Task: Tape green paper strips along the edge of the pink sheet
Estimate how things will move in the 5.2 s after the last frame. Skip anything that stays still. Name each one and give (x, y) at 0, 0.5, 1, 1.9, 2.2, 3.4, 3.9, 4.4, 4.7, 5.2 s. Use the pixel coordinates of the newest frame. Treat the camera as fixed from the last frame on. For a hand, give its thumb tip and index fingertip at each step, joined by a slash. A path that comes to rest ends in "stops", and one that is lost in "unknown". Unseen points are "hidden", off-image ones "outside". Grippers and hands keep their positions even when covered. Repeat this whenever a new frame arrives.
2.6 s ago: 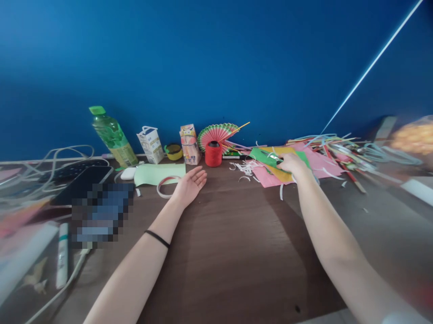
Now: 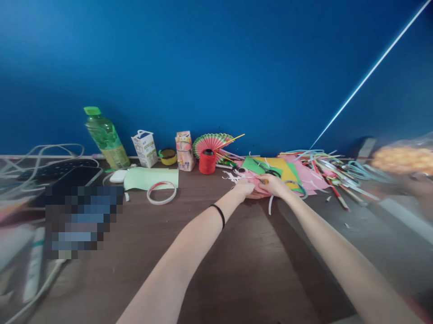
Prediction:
pink paper sheet: (259, 187) (267, 185) (264, 171) (288, 133) (286, 133) (205, 248) (213, 222) (212, 208) (213, 212) (213, 213)
left hand: (233, 188)/(240, 184) (236, 169)/(242, 170) (226, 186)/(226, 182) (207, 181)/(214, 180) (242, 226)/(250, 219) (161, 171)/(170, 170) (173, 228)/(179, 214) (160, 181)/(169, 195) (169, 198)/(169, 197) (160, 205)/(162, 192)
right hand: (236, 183)/(231, 177) (245, 172)/(239, 173) (249, 166)/(250, 171) (319, 113)/(299, 135) (315, 112)/(294, 129) (221, 272)/(204, 277) (222, 209)/(223, 215) (214, 200)/(215, 199) (209, 197)/(211, 194) (209, 199)/(209, 193)

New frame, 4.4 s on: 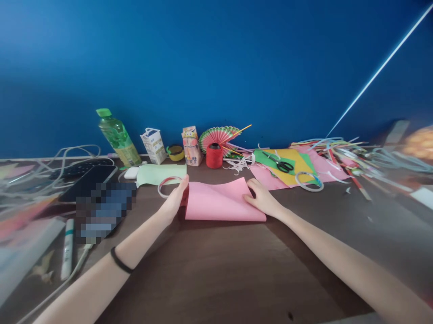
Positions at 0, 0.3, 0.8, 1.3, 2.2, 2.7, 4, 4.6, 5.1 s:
pink paper sheet: (220, 201) (221, 204) (221, 206) (222, 207) (214, 194) (212, 196) stops
left hand: (167, 175)/(177, 189) (177, 192)/(176, 191) (168, 198)/(170, 186) (173, 197)/(170, 182) (169, 187)/(161, 168) (164, 182)/(161, 173) (165, 181)/(160, 181) stops
right hand: (222, 193)/(223, 192) (217, 190)/(219, 187) (217, 192)/(217, 186) (219, 191)/(213, 183) (219, 182)/(220, 167) (213, 177)/(212, 171) stops

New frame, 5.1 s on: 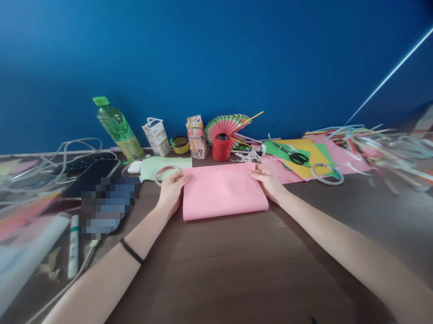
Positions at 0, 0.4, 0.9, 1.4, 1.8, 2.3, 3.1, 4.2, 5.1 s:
right hand: (225, 172)/(223, 166) (225, 172)/(224, 166) (225, 172)/(223, 166) (226, 172)/(223, 167) (226, 171)/(223, 167) (224, 172)/(222, 167) (225, 173)/(222, 168) (226, 178)/(221, 167) (208, 220)/(202, 215)

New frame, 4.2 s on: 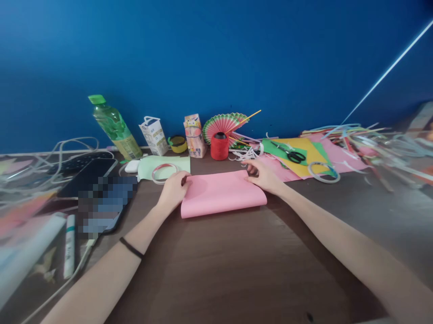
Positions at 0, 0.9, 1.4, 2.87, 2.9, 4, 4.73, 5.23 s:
pink paper sheet: (221, 193) (218, 195) (219, 197) (217, 185) stops
left hand: (167, 180)/(169, 178) (166, 181)/(169, 179) (167, 181)/(169, 176) (200, 220)/(194, 197) (200, 219)/(194, 197) (192, 218)/(191, 204) (196, 220)/(191, 204) (166, 210)/(172, 214)
right hand: (224, 177)/(219, 166) (205, 219)/(199, 214) (209, 218)/(197, 210) (208, 217)/(194, 201) (207, 218)/(194, 201) (202, 216)/(192, 203) unknown

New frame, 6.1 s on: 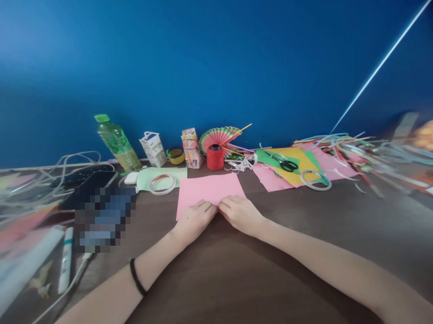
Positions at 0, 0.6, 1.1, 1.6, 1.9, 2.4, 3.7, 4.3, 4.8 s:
pink paper sheet: (210, 193) (217, 188) (206, 185) (205, 185) (209, 186) (215, 189) (213, 186) (211, 189) (219, 185)
left hand: (192, 210)/(191, 212) (188, 206)/(189, 208) (177, 200)/(180, 203) (177, 199)/(179, 202) (178, 201)/(180, 205) (182, 203)/(184, 209) (181, 200)/(184, 202) (187, 205)/(187, 207) (168, 195)/(172, 197)
right hand: (199, 209)/(199, 211) (198, 205)/(195, 206) (208, 194)/(208, 199) (222, 184)/(218, 187) (227, 179)/(221, 179) (220, 178)/(214, 168) (226, 172)/(216, 169) (198, 202)/(198, 206) (207, 193)/(206, 197)

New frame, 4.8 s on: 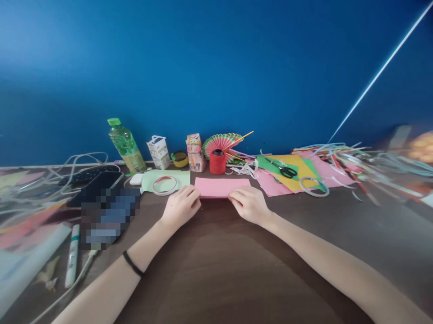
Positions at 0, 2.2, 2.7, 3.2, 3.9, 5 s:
pink paper sheet: (221, 188) (216, 190) (223, 216) (222, 224) (222, 239) (224, 241)
left hand: (172, 196)/(175, 199) (167, 178)/(165, 172) (159, 199)/(160, 178) (184, 207)/(190, 191) (188, 207)/(194, 194) (190, 208)/(192, 193)
right hand: (209, 196)/(207, 200) (213, 188)/(217, 181) (237, 201)/(241, 196) (206, 210)/(199, 196) (202, 204)/(196, 193) (202, 205)/(194, 194)

